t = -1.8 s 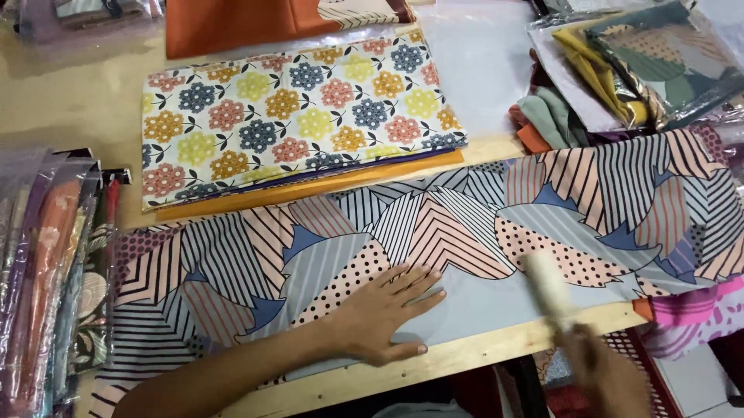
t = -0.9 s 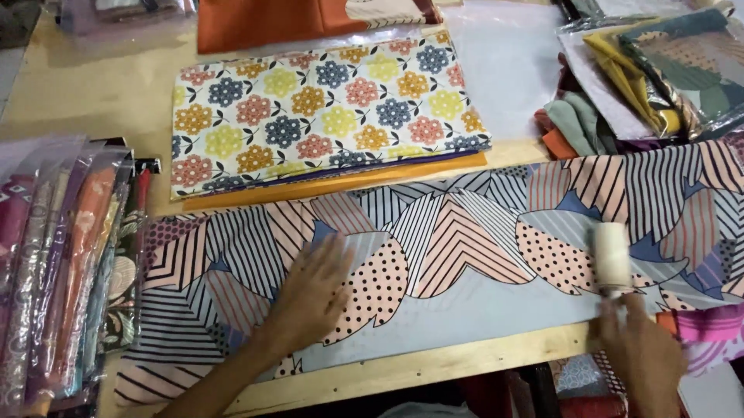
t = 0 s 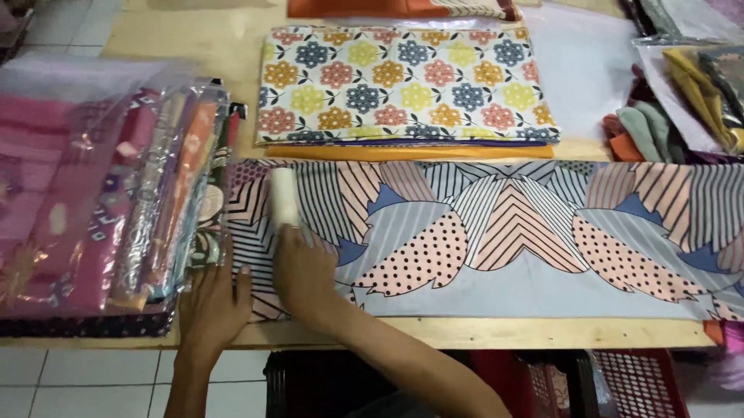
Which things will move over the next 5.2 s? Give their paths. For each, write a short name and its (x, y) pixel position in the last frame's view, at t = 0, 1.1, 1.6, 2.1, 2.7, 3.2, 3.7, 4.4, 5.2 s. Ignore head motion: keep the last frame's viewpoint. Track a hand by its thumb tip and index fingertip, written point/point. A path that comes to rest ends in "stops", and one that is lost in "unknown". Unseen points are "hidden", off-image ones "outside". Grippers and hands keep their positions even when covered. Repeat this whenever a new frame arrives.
white lint roller: (285, 209) (457, 220) (439, 219) (258, 206) (379, 255) (266, 289) (323, 308) (394, 308) (356, 315)
left hand: (246, 270)/(226, 232) (313, 206)/(300, 172) (293, 203)/(263, 175) (249, 284)/(236, 233) (229, 310)/(218, 269) (210, 328)/(207, 299) (211, 334)/(203, 307) (185, 343)/(186, 321) (293, 288)/(295, 261)
right hand: (288, 245)/(286, 243) (448, 258)/(457, 262) (426, 253)/(436, 252) (254, 247)/(262, 244) (374, 297)/(387, 281) (279, 360)/(285, 321) (323, 359)/(333, 346) (384, 359)/(401, 337) (356, 372)/(373, 362)

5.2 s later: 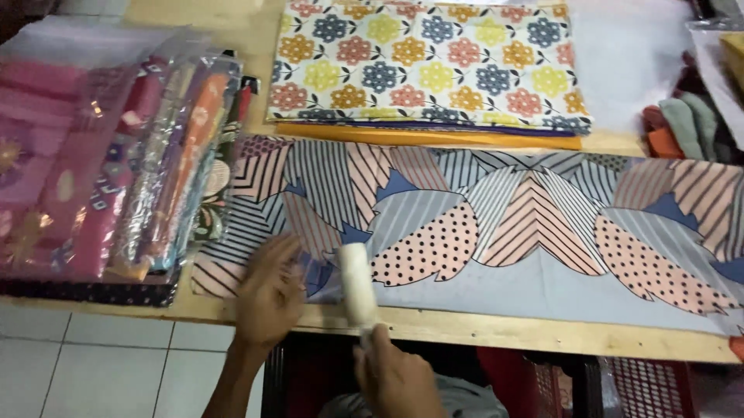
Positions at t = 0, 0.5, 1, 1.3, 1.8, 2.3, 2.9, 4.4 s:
white lint roller: (359, 301) (542, 306) (505, 299) (657, 305) (487, 232) (655, 202) (681, 217) (661, 260)
left hand: (295, 269)/(298, 242) (363, 278)/(360, 224) (474, 295)/(486, 239) (470, 302)/(493, 250) (459, 200)/(458, 161) (460, 208)/(458, 165) (468, 231)/(468, 183) (480, 258)/(484, 208)
right hand: (355, 357)/(372, 348) (528, 343)/(545, 359) (509, 350)/(521, 342) (649, 337)/(654, 354) (499, 275)/(504, 263) (644, 236)/(651, 245) (674, 253)/(687, 258) (651, 305)/(660, 301)

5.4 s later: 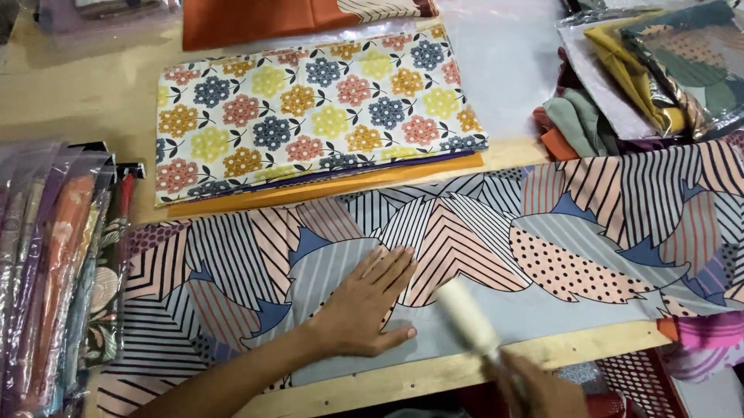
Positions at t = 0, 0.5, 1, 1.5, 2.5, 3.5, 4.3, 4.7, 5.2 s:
white lint roller: (475, 326) (567, 290) (639, 286) (524, 323) (626, 276) (395, 257) (296, 265) (498, 198) (391, 285)
left hand: (418, 333)/(418, 263) (418, 333)/(427, 274) (419, 357)/(428, 276) (417, 361)/(426, 277) (412, 304)/(416, 256) (353, 238)/(356, 204) (266, 258)/(252, 214) (199, 255)/(173, 226) (346, 257)/(342, 212)
right hand: (497, 384)/(499, 347) (584, 359)/(586, 327) (633, 323)/(646, 329) (535, 369)/(552, 352) (612, 321)/(629, 320) (420, 304)/(420, 284) (318, 307)/(322, 289) (494, 238)/(506, 230) (413, 327)/(422, 317)

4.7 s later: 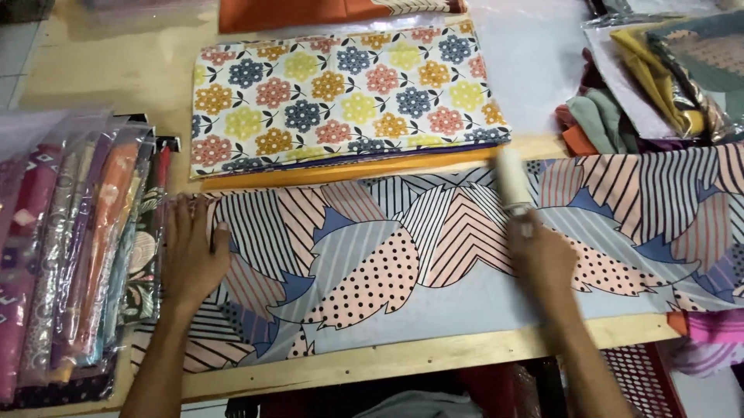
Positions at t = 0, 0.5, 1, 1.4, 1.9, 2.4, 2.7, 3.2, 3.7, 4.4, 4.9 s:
white lint roller: (514, 190) (407, 266) (591, 196) (503, 254) (516, 284) (624, 266) (501, 323) (561, 298) (651, 285) (653, 277) (564, 300)
left hand: (226, 227)/(201, 198) (367, 236)/(365, 194) (384, 241)/(377, 197) (438, 265)/(440, 222) (443, 294)/(446, 242) (445, 309)/(454, 250) (446, 321)/(453, 252) (444, 337)/(454, 248) (445, 330)/(455, 248) (444, 294)/(454, 247) (444, 295)/(454, 248)
right hand: (508, 228)/(520, 222) (428, 308)/(436, 299) (590, 231)/(602, 230) (515, 290)/(521, 276) (537, 347)/(539, 314) (624, 307)/(629, 309) (529, 379)/(529, 345) (569, 345)/(580, 337) (643, 319)/(658, 326) (649, 313)/(664, 317) (576, 337)/(588, 344)

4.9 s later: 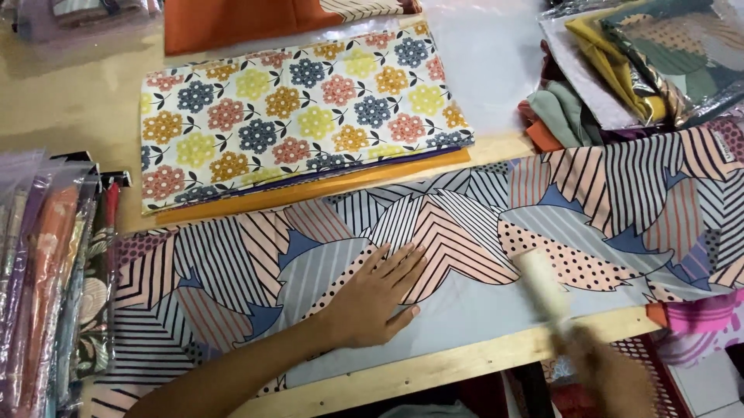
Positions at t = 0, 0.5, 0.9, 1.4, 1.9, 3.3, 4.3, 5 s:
white lint roller: (549, 297) (444, 316) (600, 230) (505, 222) (420, 264) (443, 268) (456, 256) (466, 233)
left hand: (421, 311)/(428, 260) (390, 254)/(390, 212) (391, 254)/(389, 211) (375, 239)/(370, 203) (377, 240)/(372, 203) (377, 241)/(372, 204) (406, 284)/(403, 229) (402, 276)/(395, 227)
right hand: (563, 335)/(576, 340) (470, 360)/(470, 338) (596, 264)/(611, 267) (522, 263)/(529, 250) (446, 303)/(446, 289) (464, 312)/(464, 292) (467, 300)/(472, 285) (482, 265)/(485, 258)

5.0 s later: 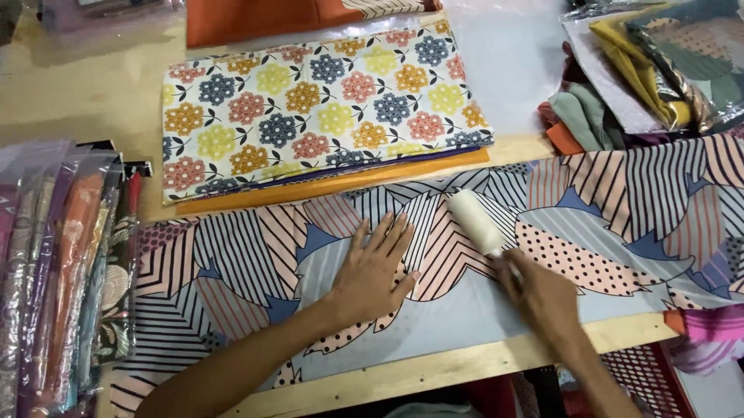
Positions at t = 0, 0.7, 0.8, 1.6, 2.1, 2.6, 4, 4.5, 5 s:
white lint roller: (482, 233) (535, 209) (559, 199) (491, 229) (573, 195) (544, 241) (591, 284) (498, 314) (604, 273)
left hand: (420, 274)/(413, 225) (412, 258)/(402, 209) (412, 257)/(401, 207) (412, 257)/(401, 207) (413, 257)/(401, 207) (428, 299)/(430, 246) (438, 338)/(446, 269) (435, 321)/(443, 267) (312, 280)/(308, 236)
right hand: (499, 266)/(501, 259) (545, 244)/(553, 241) (566, 226)/(578, 230) (505, 266)/(510, 259) (579, 230)/(589, 232) (548, 271)/(556, 277) (596, 317)/(602, 324) (515, 359)/(522, 340) (598, 305)/(610, 314)

